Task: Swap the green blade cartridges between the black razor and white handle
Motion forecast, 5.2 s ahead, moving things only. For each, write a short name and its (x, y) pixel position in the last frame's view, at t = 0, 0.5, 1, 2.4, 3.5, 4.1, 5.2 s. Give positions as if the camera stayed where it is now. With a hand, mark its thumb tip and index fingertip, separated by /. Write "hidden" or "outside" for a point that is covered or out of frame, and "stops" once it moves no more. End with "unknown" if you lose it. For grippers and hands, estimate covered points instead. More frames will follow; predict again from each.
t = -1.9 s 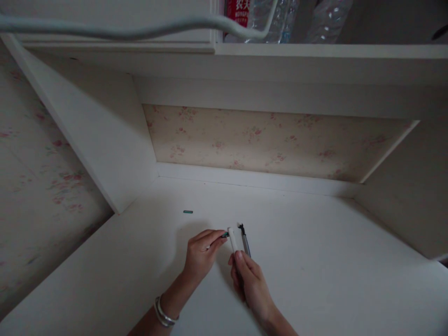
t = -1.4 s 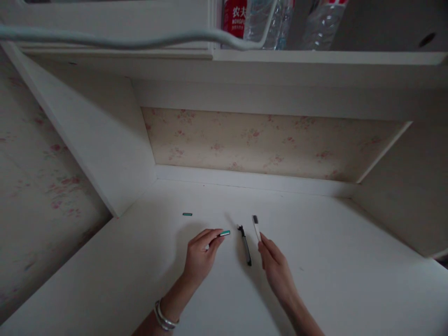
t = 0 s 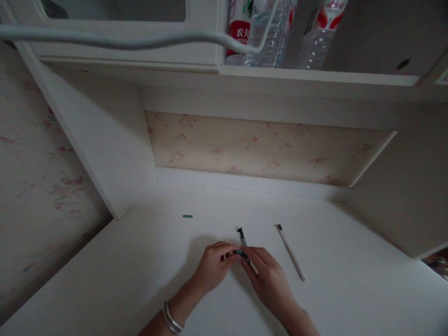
black and grey razor handle: (244, 245) (244, 245) (244, 245) (244, 245) (245, 244) (255, 239) (250, 240)
green blade cartridge: (239, 253) (242, 256) (256, 254) (299, 244) stops
green blade cartridge: (188, 217) (188, 217) (188, 217) (188, 217) (188, 217) (188, 217) (202, 217)
left hand: (239, 255)/(243, 252) (242, 257)/(246, 255) (243, 261)/(244, 243) (236, 254)/(241, 247) (223, 241)/(228, 240) (190, 222)/(182, 218) (204, 221)/(198, 207)
right hand: (243, 262)/(238, 250) (248, 263)/(242, 259) (262, 258)/(258, 257) (302, 248)/(302, 250) (240, 239)/(243, 235) (249, 233)/(248, 230) (243, 236)/(240, 235)

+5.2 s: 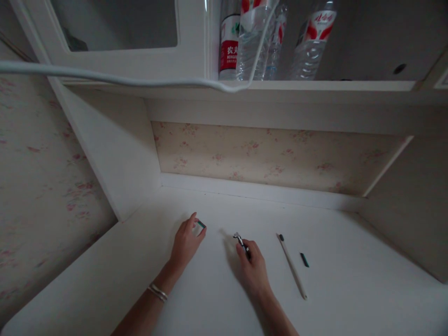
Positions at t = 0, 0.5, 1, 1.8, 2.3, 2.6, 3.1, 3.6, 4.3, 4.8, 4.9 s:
black and grey razor handle: (246, 250) (238, 260) (230, 271) (239, 264) (242, 258) (240, 260) (238, 264) (227, 280) (225, 281) (227, 277) (227, 277)
green blade cartridge: (201, 224) (214, 234) (215, 239) (226, 253) (229, 248) (226, 251) (220, 247) (215, 250) (217, 254) stops
left hand: (203, 228)/(197, 213) (211, 236)/(211, 226) (210, 240)/(215, 232) (221, 253)/(227, 244) (227, 266)/(228, 244) (224, 264)/(227, 245) (221, 257)/(227, 243) (212, 264)/(224, 252) (215, 268)/(226, 258) (217, 271)/(225, 259) (217, 272)/(225, 261)
right hand: (240, 245)/(238, 244) (237, 244)/(232, 250) (230, 253)/(229, 266) (224, 259)/(222, 255) (230, 254)/(226, 259) (228, 256)/(225, 263) (241, 248)/(229, 259) (228, 262)/(225, 284) (224, 264)/(228, 287) stops

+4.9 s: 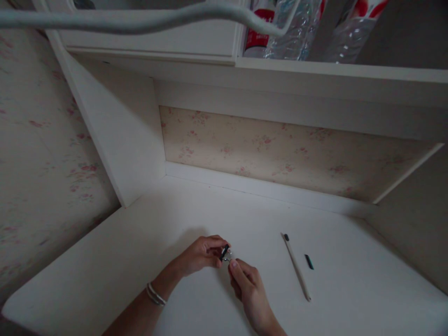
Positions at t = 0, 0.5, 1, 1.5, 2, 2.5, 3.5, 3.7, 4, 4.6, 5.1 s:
green blade cartridge: (225, 252) (223, 255) (222, 259) (223, 258) (223, 259) (223, 262) (225, 253) (226, 254) (226, 250) (223, 248) (224, 252)
left hand: (225, 268)/(231, 256) (223, 272)/(227, 259) (221, 277)/(227, 264) (223, 276)/(227, 265) (224, 278)/(228, 266) (225, 278)/(230, 266) (225, 266)/(231, 260) (225, 265)/(231, 259) (225, 262)/(231, 254) (218, 257)/(229, 254) (219, 263)/(231, 260)

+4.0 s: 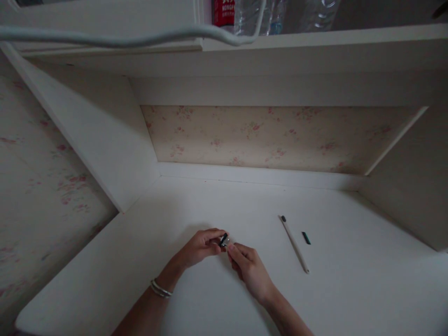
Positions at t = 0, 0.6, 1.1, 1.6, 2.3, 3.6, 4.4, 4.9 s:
black and grey razor handle: (237, 259) (237, 265) stops
left hand: (223, 251)/(230, 243) (215, 247)/(227, 243) (216, 252)/(230, 248) (215, 249)/(229, 247) (215, 247)/(229, 246) (214, 257)/(227, 250) (220, 258)/(227, 252) (220, 259)/(225, 250)

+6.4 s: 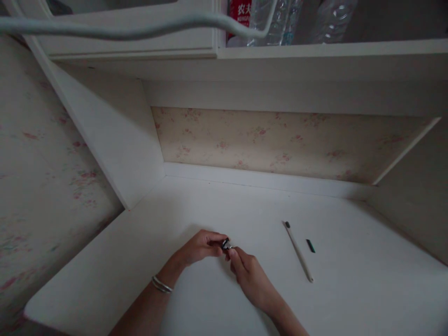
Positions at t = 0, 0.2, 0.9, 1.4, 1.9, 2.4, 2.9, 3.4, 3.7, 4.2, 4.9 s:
black and grey razor handle: (238, 262) (239, 262) (238, 263) (239, 264) (239, 264) (240, 264) (242, 270) (242, 268) (243, 267) (240, 261) (233, 253)
green blade cartridge: (225, 243) (225, 243) (224, 244) (225, 245) (226, 246) (225, 248) (227, 256) (228, 248) (226, 245) (228, 237) (227, 231)
left hand: (224, 254)/(230, 252) (225, 254)/(231, 251) (223, 257)/(230, 247) (224, 260)/(230, 246) (226, 261)/(231, 248) (227, 265)/(228, 257) (227, 271)/(230, 263) (228, 263)/(231, 258) (227, 257)/(232, 250) (229, 244)/(230, 234) (226, 235)/(229, 234)
right hand: (231, 250)/(228, 265) (232, 249)/(227, 265) (231, 251)/(228, 266) (231, 251)/(234, 270) (231, 251)/(237, 271) (232, 251)/(238, 270) (233, 255)/(233, 273) (236, 251)/(232, 270) (235, 256)/(235, 268) (238, 241)/(231, 254) (226, 249)/(224, 244)

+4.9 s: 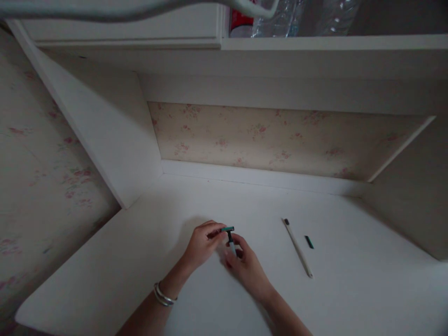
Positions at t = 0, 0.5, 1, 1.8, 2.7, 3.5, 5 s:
white toothbrush with dark bristles: (298, 247) (298, 247) (298, 247) (318, 253) stops
black and grey razor handle: (234, 251) (265, 233) (291, 236) (303, 241) stops
green blade cartridge: (228, 230) (253, 214) (285, 221) (294, 223) (286, 223) stops
left hand: (227, 233)/(230, 232) (227, 235)/(226, 223) (228, 239)/(231, 232) (229, 240)/(233, 237) (235, 257)/(240, 253) (230, 275)/(235, 267) (228, 276)/(231, 268)
right hand: (228, 247)/(225, 242) (261, 231)/(258, 226) (286, 234)/(285, 238) (299, 237)/(296, 238) (232, 263)/(226, 263) (231, 282)/(226, 280) (231, 282)/(226, 280)

